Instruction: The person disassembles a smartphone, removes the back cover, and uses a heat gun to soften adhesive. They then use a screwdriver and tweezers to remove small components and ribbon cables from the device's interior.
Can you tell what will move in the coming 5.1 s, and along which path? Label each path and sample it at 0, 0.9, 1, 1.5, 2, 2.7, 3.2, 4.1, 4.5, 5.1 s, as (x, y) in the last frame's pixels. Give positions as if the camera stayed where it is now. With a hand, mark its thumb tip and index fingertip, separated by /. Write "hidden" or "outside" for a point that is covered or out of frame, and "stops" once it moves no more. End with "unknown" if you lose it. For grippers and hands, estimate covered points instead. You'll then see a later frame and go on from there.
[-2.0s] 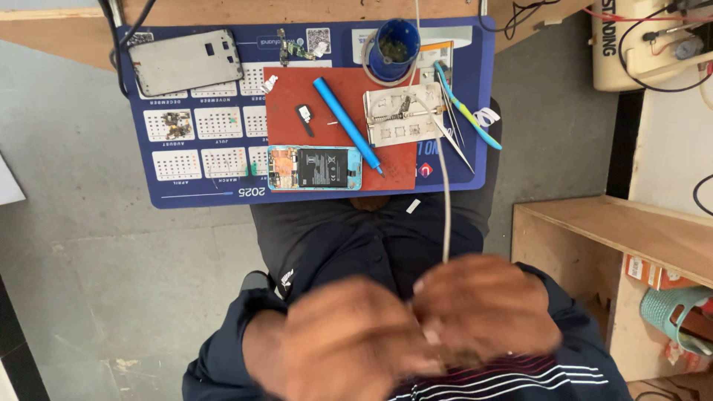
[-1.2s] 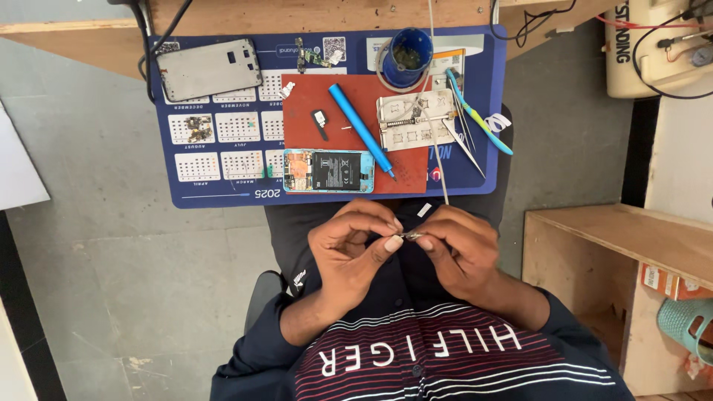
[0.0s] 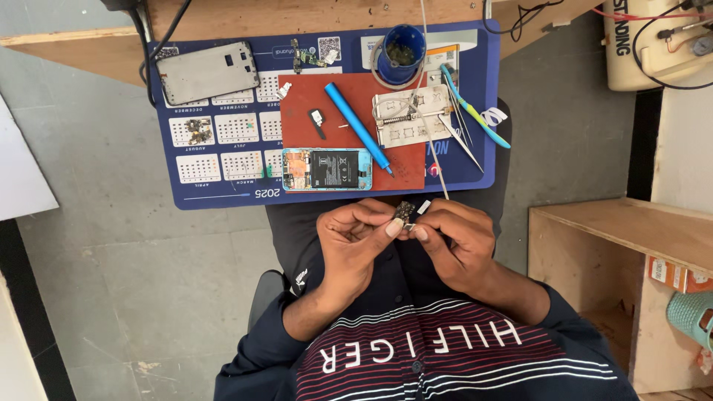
small charging port circuit board: (403, 213) (414, 220) (417, 221) (408, 213) (406, 200) (379, 185) (399, 189) (405, 188) (404, 192) (409, 198)
left hand: (395, 223)/(392, 220) (406, 233)/(398, 240) (407, 231)/(397, 240) (393, 223)/(390, 223) (391, 210)/(393, 197) (364, 196)/(369, 190) (381, 196)/(390, 194) (389, 199)/(394, 192) (390, 204)/(394, 195) (399, 211)/(398, 202)
right hand: (413, 226)/(412, 226) (416, 229)/(417, 226) (418, 228)/(419, 228) (414, 225)/(415, 221) (411, 217)/(409, 230) (413, 217)/(412, 223) (411, 214)/(410, 217) (412, 211)/(411, 216) (412, 212)/(409, 217) (410, 217)/(409, 222)

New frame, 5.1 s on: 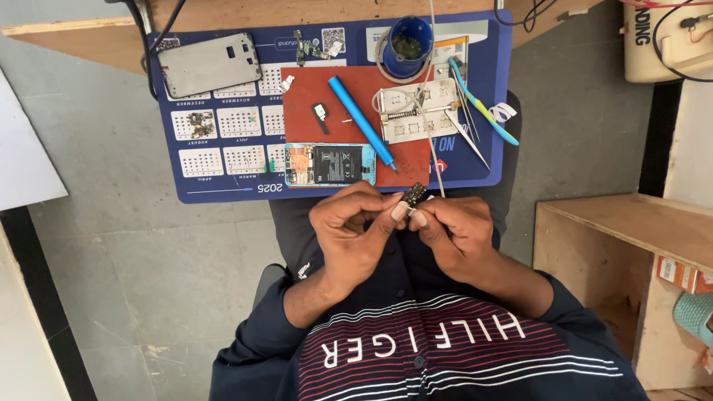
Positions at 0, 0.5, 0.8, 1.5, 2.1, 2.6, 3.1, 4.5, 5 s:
small charging port circuit board: (413, 196) (426, 232) hidden hidden hidden (302, 207) (311, 217) (316, 214) (315, 226)
white USB cable: (433, 150) (430, 161) (445, 196) (442, 197) (488, 150) (517, 43) (525, 32) stops
light blue cylindrical tool: (361, 123) (361, 123) (361, 123) (361, 123) (361, 123) (361, 123) (361, 122) outside outside
opened turquoise smartphone: (330, 164) (330, 164) (330, 164) (330, 164) (330, 164) (330, 164) (330, 164) (331, 161) (262, 146)
left hand: (403, 208)/(402, 199) (420, 247)/(412, 236) (435, 327)/(430, 332) (437, 351)/(450, 349) (257, 249)/(250, 242) (302, 210)/(297, 204) (301, 217)/(302, 200) (318, 221)/(301, 196) (307, 235)/(296, 219)
right hand: (415, 215)/(413, 219) (425, 243)/(426, 252) (473, 383)/(474, 365) (467, 384)/(466, 364) (544, 229)/(525, 223) (443, 110)/(429, 103) (384, 142)/(389, 122) (356, 190)/(341, 151) (284, 169)/(260, 123)

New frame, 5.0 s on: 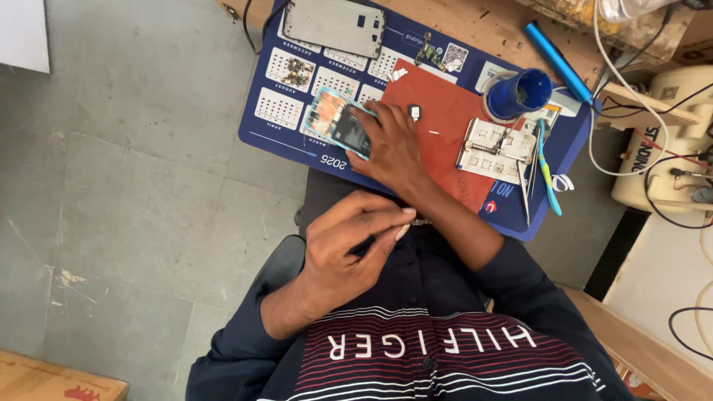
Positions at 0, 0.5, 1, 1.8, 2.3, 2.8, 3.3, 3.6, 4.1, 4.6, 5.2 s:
small charging port circuit board: (417, 222) (436, 245) (466, 295) (469, 308) (420, 191) (410, 181) (412, 187) (411, 190) stops
left hand: (399, 226)/(406, 209) (417, 252)/(415, 241) (456, 305)/(460, 293) (440, 315)/(450, 299) (414, 199)/(419, 193) (402, 183)/(405, 177) (402, 195)/(404, 186) stops
right hand: (346, 153)/(349, 103) (465, 258)/(458, 219) (474, 299)/(479, 281) (481, 318)/(486, 296) (460, 210)/(462, 199) unknown

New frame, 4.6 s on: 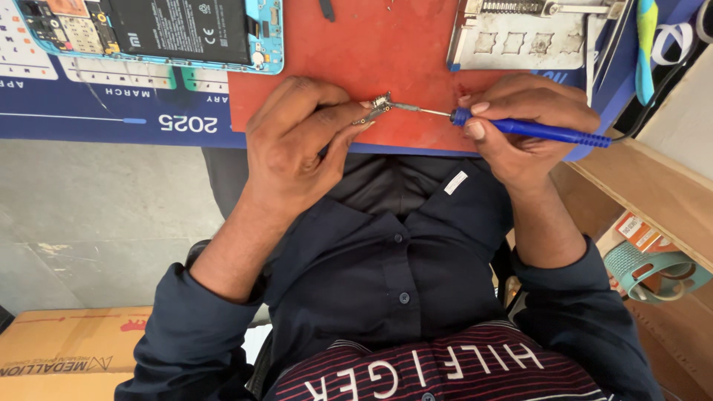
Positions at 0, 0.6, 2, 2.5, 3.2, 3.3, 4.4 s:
small charging port circuit board: (377, 108) (376, 109) (374, 110) (373, 110) (368, 117) (382, 149) (441, 256)
blue-handled soldering iron: (505, 125) (504, 127) (520, 113) (531, 104) outside (695, 71) (673, 19)
metal tweezers: (612, 53) (612, 53) (612, 53) (612, 53) (612, 53) (612, 53) (627, 0)
left hand: (366, 122)/(363, 107) (365, 121)/(361, 107) (360, 123)/(358, 109) (356, 120)/(354, 108) (354, 127)/(352, 108) (364, 152)/(356, 135) (432, 258)/(410, 252)
right hand: (464, 115)/(481, 107) (465, 116)/(480, 109) (502, 100)/(506, 100) (528, 101)/(531, 92) (646, 77)/(673, 84) (615, 64)/(643, 69) (612, 49)/(613, 44)

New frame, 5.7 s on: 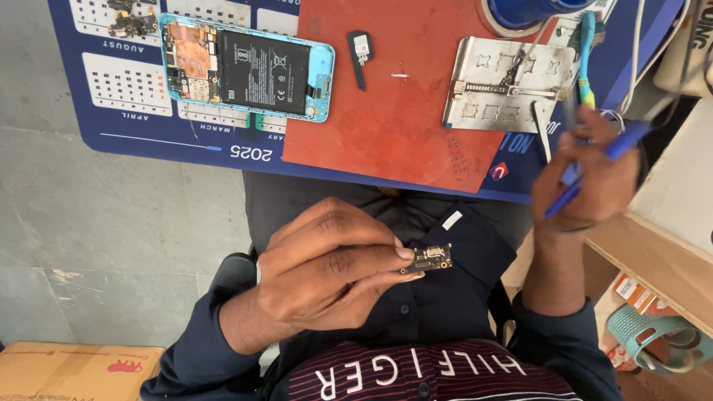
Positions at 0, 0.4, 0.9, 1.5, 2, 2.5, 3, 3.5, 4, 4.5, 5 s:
small charging port circuit board: (428, 258) (426, 254) (393, 144) (383, 144) (384, 144) (395, 139) (423, 179) (427, 189) stops
blue-handled soldering iron: (622, 143) (543, 132) outside outside outside outside (610, 110) (584, 106) (597, 105) (607, 111) (591, 107)
metal tweezers: (570, 120) (505, 118) outside outside outside outside (552, 164) (536, 164) (543, 167) (547, 170) (538, 169)
left hand: (421, 271)/(403, 254) (413, 250)/(396, 233) (384, 151)/(385, 136) (371, 150)/(372, 137) (376, 150)/(377, 136) (386, 147)/(386, 132) (410, 184)/(401, 171) (418, 194)/(407, 182) stops
right hand: (568, 130)/(567, 146) (511, 136)/(512, 146) (649, 80)/(712, 76) outside outside (683, 67)/outside (561, 176)/(587, 150) (538, 178)/(565, 149) (549, 177)/(578, 150) (546, 182)/(581, 154) (541, 184)/(574, 154)

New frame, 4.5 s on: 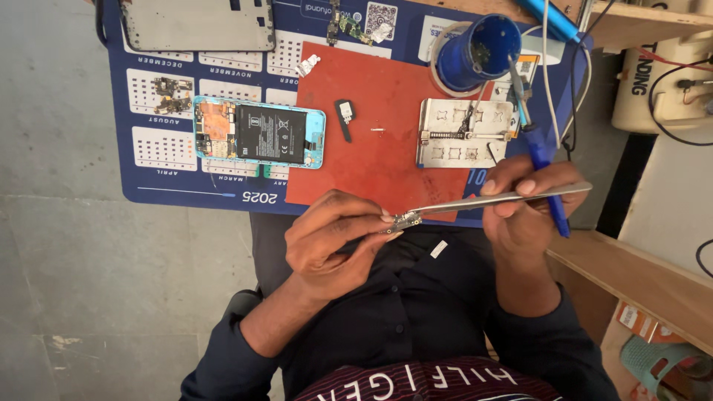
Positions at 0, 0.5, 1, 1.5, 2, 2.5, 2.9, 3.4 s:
small charging port circuit board: (404, 223) (404, 222) (403, 221) (405, 222) (377, 177) stops
blue-handled soldering iron: (539, 150) (528, 149) (534, 150) (540, 151) (590, 116) (503, 211) (462, 196) (454, 197)
metal tweezers: (501, 199) (495, 200) (499, 198) (503, 200) (511, 160) (517, 126) stops
left hand: (397, 228)/(383, 219) (397, 228)/(383, 218) (397, 226)/(385, 217) (392, 228)/(380, 218) (371, 187)/(370, 176) stops
right hand: (504, 210)/(528, 185) (500, 211)/(523, 185) (501, 210)/(525, 185) (500, 209)/(525, 186) (539, 138)/(561, 122) (518, 232)/(489, 187) (440, 193)/(450, 187) (430, 195)/(439, 188)

